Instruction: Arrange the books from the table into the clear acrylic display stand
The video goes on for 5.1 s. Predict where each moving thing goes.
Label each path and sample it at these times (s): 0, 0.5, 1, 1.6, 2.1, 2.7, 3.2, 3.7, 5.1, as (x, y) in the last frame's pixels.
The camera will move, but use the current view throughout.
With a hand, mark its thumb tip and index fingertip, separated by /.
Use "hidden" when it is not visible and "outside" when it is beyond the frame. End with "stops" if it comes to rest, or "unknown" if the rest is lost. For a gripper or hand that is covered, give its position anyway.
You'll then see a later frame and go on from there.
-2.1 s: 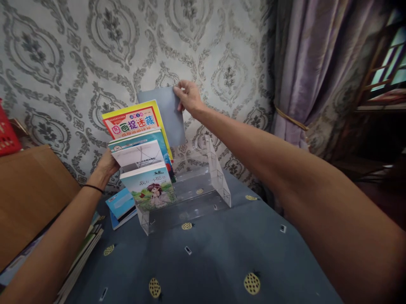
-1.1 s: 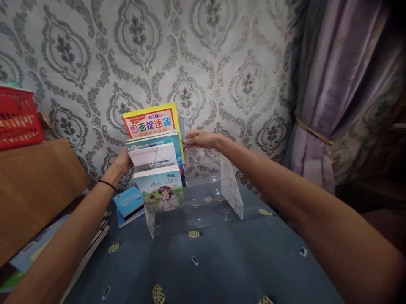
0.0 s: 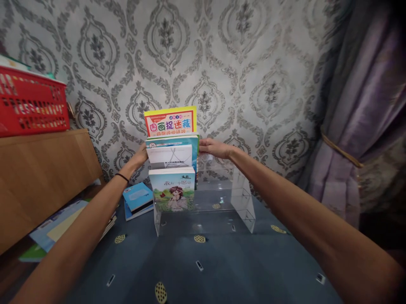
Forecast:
left hand: (159, 146)/(160, 140) (158, 144)/(158, 140) (154, 144)/(158, 142) (152, 146)/(159, 149) (154, 144)/(158, 148) (153, 145)/(159, 150) (153, 145)/(159, 150) (153, 133)/(160, 140) (146, 131)/(158, 140)
right hand: (191, 151)/(190, 151) (194, 155)/(191, 154) (193, 159)/(188, 156) (193, 156)/(191, 155) (191, 155)/(189, 154) (194, 155)/(190, 153) (195, 153)/(191, 150) (193, 130)/(186, 139) (199, 126)/(192, 138)

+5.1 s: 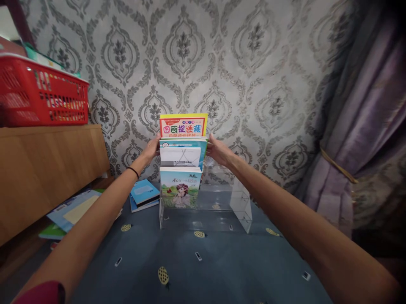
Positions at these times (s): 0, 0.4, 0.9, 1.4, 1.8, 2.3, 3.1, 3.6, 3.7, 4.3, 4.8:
light blue paperback with girl in yellow hat: (145, 191) (145, 191) (145, 191) (142, 192) (142, 192) (141, 198) (147, 286) (152, 293) (153, 295) outside outside
left hand: (161, 132)/(169, 141) (139, 147)/(147, 154) (144, 201)/(142, 197) (145, 203)/(144, 199) (145, 204)/(148, 200) (136, 205)/(142, 205) outside (142, 250)/(151, 240) (140, 249)/(149, 241) (125, 296)/(128, 294) (124, 289)/(135, 277)
right hand: (208, 132)/(200, 142) (231, 145)/(224, 152) (173, 266)/(177, 292) (158, 284)/outside (158, 285)/outside (158, 286)/outside (172, 274)/(168, 289) (167, 288)/(161, 282) (161, 297)/(160, 285) outside/(134, 289) (180, 297)/(184, 266)

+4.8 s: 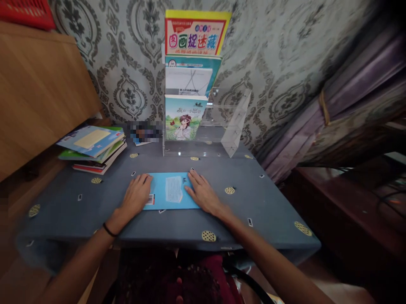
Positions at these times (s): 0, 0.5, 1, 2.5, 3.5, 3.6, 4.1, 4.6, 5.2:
light blue paperback with girl in yellow hat: (171, 191) (172, 190) (172, 191) (173, 185) (171, 176) (170, 175) (175, 192) stops
left hand: (146, 184)/(152, 180) (188, 211)/(192, 195) (164, 211)/(165, 193) (168, 201)/(168, 197) (153, 164)/(150, 178) (150, 166)/(152, 177) (154, 181)/(158, 177) (156, 184)/(155, 166) (158, 179)/(158, 165)
right hand: (184, 186)/(186, 174) (189, 186)/(187, 174) (184, 190)/(181, 181) (192, 200)/(183, 190) (190, 174)/(184, 176) (189, 170)/(183, 177) (189, 178)/(193, 185) (159, 186)/(153, 178) (181, 174)/(176, 167)

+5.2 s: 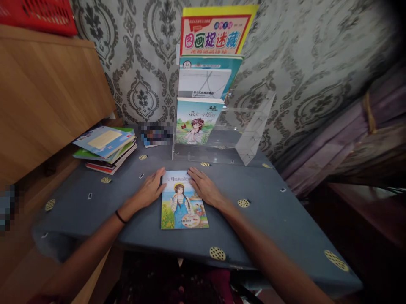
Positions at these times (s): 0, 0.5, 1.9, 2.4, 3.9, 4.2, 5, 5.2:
left hand: (165, 184)/(166, 169) (160, 180)/(165, 169) (195, 224)/(210, 223) (177, 195)/(183, 189) (160, 202)/(166, 200) (161, 203)/(167, 200) (174, 195)/(179, 186) (170, 183)/(172, 175)
right hand: (190, 180)/(185, 172) (161, 204)/(155, 191) (197, 174)/(190, 166) (186, 181)/(177, 174) (161, 210)/(162, 191) (178, 217)/(180, 196) (181, 190)/(181, 177) (183, 182)/(182, 172)

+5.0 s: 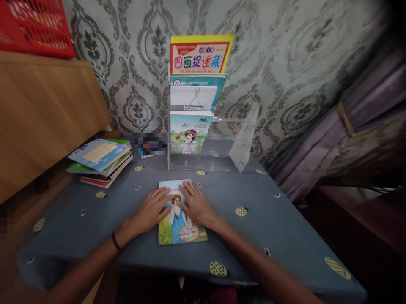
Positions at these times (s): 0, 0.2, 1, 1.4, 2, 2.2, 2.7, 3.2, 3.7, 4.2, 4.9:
light blue paperback with girl in yellow hat: (180, 212) (179, 212) (181, 212) (182, 195) (183, 185) (182, 183) (185, 184) (185, 184) (187, 188) (184, 186) (183, 186)
left hand: (170, 207)/(175, 197) (166, 194)/(168, 186) (171, 185)/(169, 183) (171, 164)/(171, 168) (177, 180)/(179, 175) (176, 184)/(178, 176) (181, 196)/(183, 182) (181, 193)/(180, 182) (181, 192)/(180, 183) (180, 194)/(177, 183) (167, 194)/(173, 188)
right hand: (177, 201)/(177, 187) (179, 193)/(178, 182) (182, 189)/(183, 177) (192, 178)/(187, 175) (194, 178)/(189, 177) (194, 182)/(188, 180) (189, 189)/(188, 185) (189, 191)/(188, 186) (190, 190)/(189, 186) (190, 191)/(187, 184) (194, 191)/(186, 188)

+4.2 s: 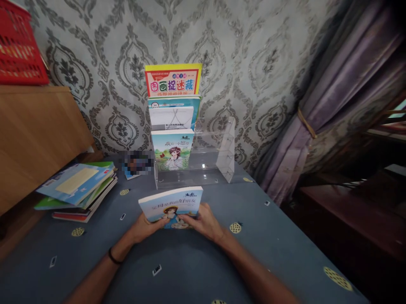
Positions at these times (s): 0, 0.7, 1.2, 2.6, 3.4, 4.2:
light blue paperback with girl in yellow hat: (173, 209) (170, 210) (169, 217) (171, 195) (174, 175) (174, 159)
left hand: (168, 219)/(164, 206) (153, 223)/(161, 213) (152, 230)/(153, 229) (161, 197)/(162, 188) (158, 185)/(157, 180) (157, 168)/(158, 170)
right hand: (178, 215)/(176, 207) (182, 217)/(174, 213) (180, 221)/(176, 223) (183, 199)/(178, 196) (184, 184)/(183, 180) (184, 168)/(183, 164)

